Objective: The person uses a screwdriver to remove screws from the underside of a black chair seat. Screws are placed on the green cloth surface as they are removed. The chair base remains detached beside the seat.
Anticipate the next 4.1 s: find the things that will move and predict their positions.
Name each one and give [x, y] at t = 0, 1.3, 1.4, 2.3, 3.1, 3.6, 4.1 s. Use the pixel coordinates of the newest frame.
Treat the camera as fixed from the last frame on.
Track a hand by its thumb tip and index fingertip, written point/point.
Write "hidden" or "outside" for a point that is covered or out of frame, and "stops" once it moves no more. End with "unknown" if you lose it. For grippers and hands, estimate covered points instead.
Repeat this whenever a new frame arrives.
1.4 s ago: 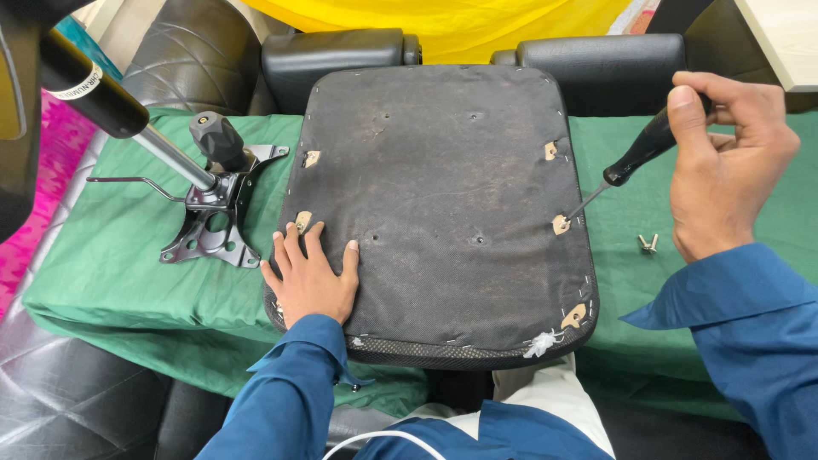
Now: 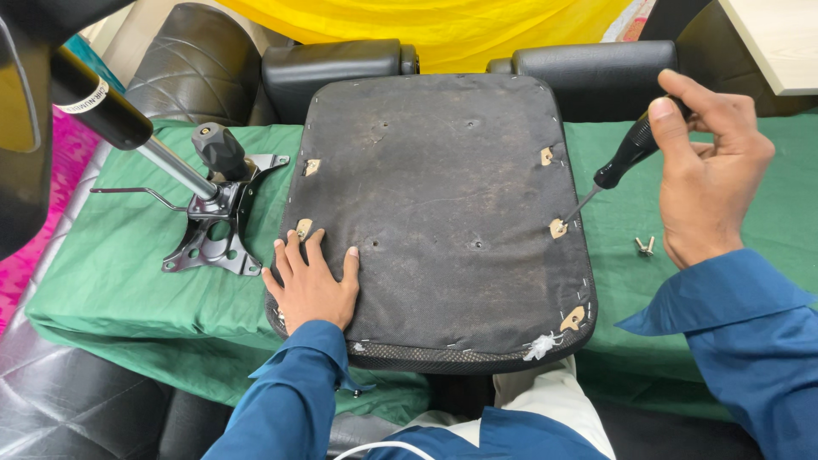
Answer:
right hand: [654, 113]/[665, 83] [695, 108]/[679, 90] [696, 108]/[675, 92] [679, 110]/[662, 85] [680, 109]/[659, 81] [667, 97]/[651, 74] [660, 82]/[652, 81]

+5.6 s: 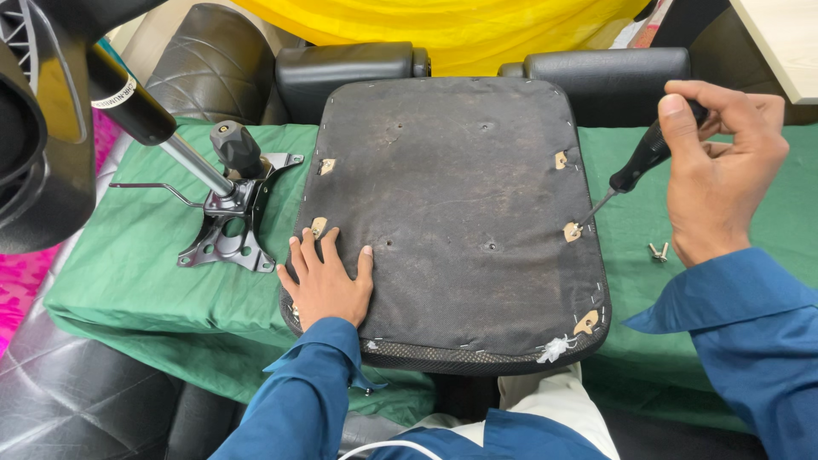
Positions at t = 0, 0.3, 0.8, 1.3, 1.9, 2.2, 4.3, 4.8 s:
black-handled screwdriver: [635, 167] [641, 169] [643, 170] [643, 171] [558, 163] [520, 218] stops
right hand: [666, 107]/[674, 93] [704, 112]/[685, 87] [716, 121]/[699, 86] [705, 122]/[690, 91] [564, 181]/[587, 170] [516, 268]/[521, 257] [572, 232]/[570, 222] [570, 229]/[570, 221]

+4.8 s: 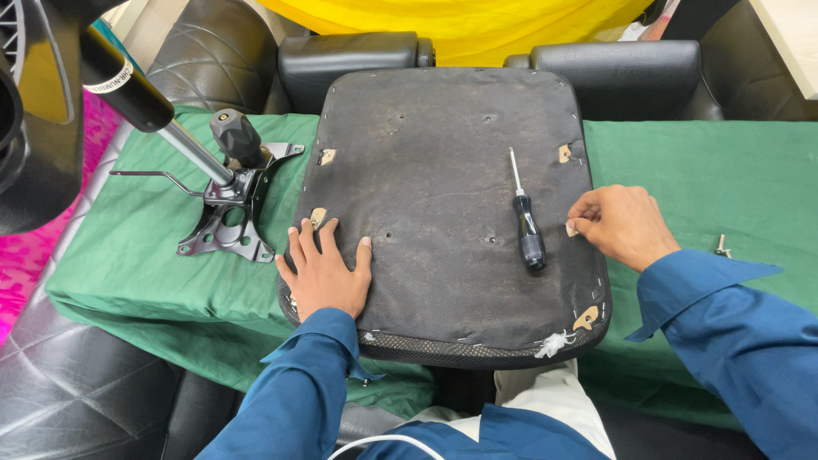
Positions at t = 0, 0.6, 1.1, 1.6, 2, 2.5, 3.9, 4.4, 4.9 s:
silver screw: [576, 225] [578, 223] [580, 225] [579, 223] [578, 222] [580, 222] [684, 222] [677, 234] [668, 249]
right hand: [572, 225]/[573, 217] [578, 227]/[563, 212] [582, 229]/[563, 216] [584, 228]/[565, 217] [571, 226]/[571, 216] [572, 229]/[567, 216] [681, 234]/[685, 226] [641, 219]/[644, 212] [519, 260]/[533, 212]

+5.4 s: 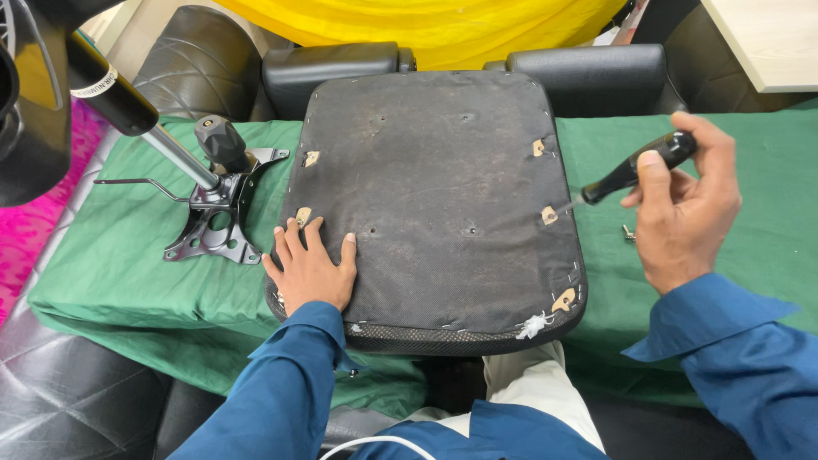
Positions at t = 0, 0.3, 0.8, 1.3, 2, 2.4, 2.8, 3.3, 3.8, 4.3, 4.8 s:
black-handled screwdriver: [613, 183] [608, 217] [618, 254] [613, 249] [488, 202] [389, 213] [333, 220] [192, 265] [185, 272] [194, 268] [198, 263]
left hand: [351, 239]/[315, 219] [351, 239]/[316, 219] [352, 240]/[315, 220] [351, 241]/[316, 221] [320, 266]/[258, 263] [314, 281]/[253, 261] [341, 238]/[312, 196] [188, 251]/[157, 254] [175, 259]/[146, 263] [199, 256]/[102, 239] [148, 232]/[129, 219]
right hand: [643, 159]/[666, 129] [609, 181]/[638, 134] [620, 218]/[660, 189] [613, 209]/[638, 179] [515, 173]/[526, 166] [386, 188]/[392, 143] [308, 221]/[292, 170] [399, 258]/[395, 215] [433, 277]/[429, 236] stops

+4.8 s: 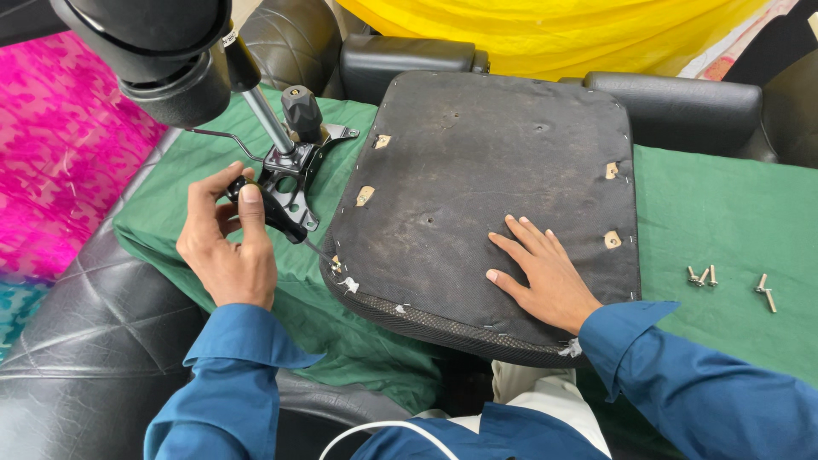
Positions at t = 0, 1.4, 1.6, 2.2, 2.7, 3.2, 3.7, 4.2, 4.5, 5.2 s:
black-handled screwdriver: [281, 222] [278, 236] [284, 233] [301, 222] [300, 221] [312, 215] [305, 220] [314, 226] [316, 228] [326, 224]
left hand: [253, 185]/[239, 171] [261, 172]/[241, 187] [232, 165]/[252, 171] [281, 169]/[274, 181] [261, 154]/[300, 162] [286, 156]/[284, 166] [261, 160]/[294, 159] [298, 173]/[297, 175] [303, 178]/[318, 166] [277, 125]/[338, 183]
right hand: [492, 277]/[493, 238] [555, 281]/[565, 249] stops

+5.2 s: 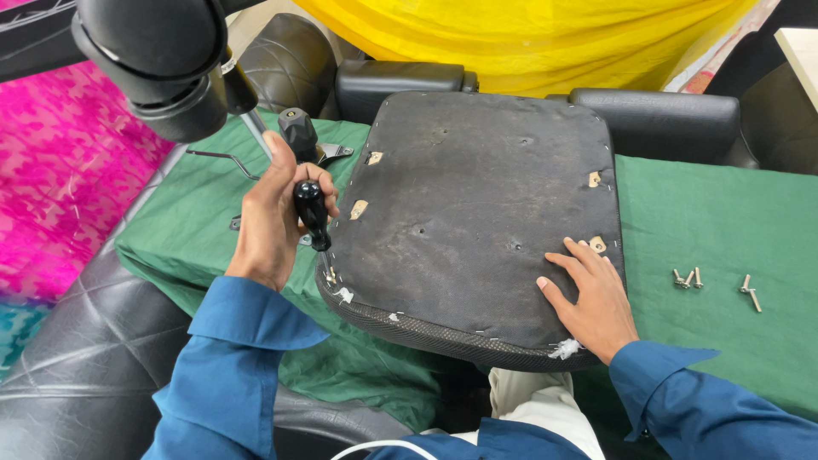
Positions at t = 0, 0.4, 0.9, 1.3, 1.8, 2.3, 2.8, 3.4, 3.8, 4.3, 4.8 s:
black-handled screwdriver: [317, 230] [305, 232] [294, 228] [292, 223] [291, 218] [307, 225] [299, 232] [296, 229] [297, 224] [300, 222] [310, 217]
silver screw: [330, 275] [323, 275] [321, 264] [321, 264] [321, 264] [321, 271] [323, 272] [321, 274] [324, 270] [330, 261] [332, 255]
left hand: [269, 136]/[328, 190] [281, 179]/[311, 189] [259, 184]/[287, 196] [271, 181]/[296, 196] [272, 180]/[300, 179] [279, 164]/[319, 176] [276, 182]/[278, 185] [274, 175]/[307, 177] [269, 165]/[301, 178] [277, 164]/[286, 180] [288, 150]/[314, 152]
right hand: [543, 282]/[549, 255] [417, 246]/[403, 186] [301, 208]/[248, 74] [292, 204]/[214, 74] [313, 213]/[201, 134] [474, 273]/[455, 229] [497, 290]/[495, 255] stops

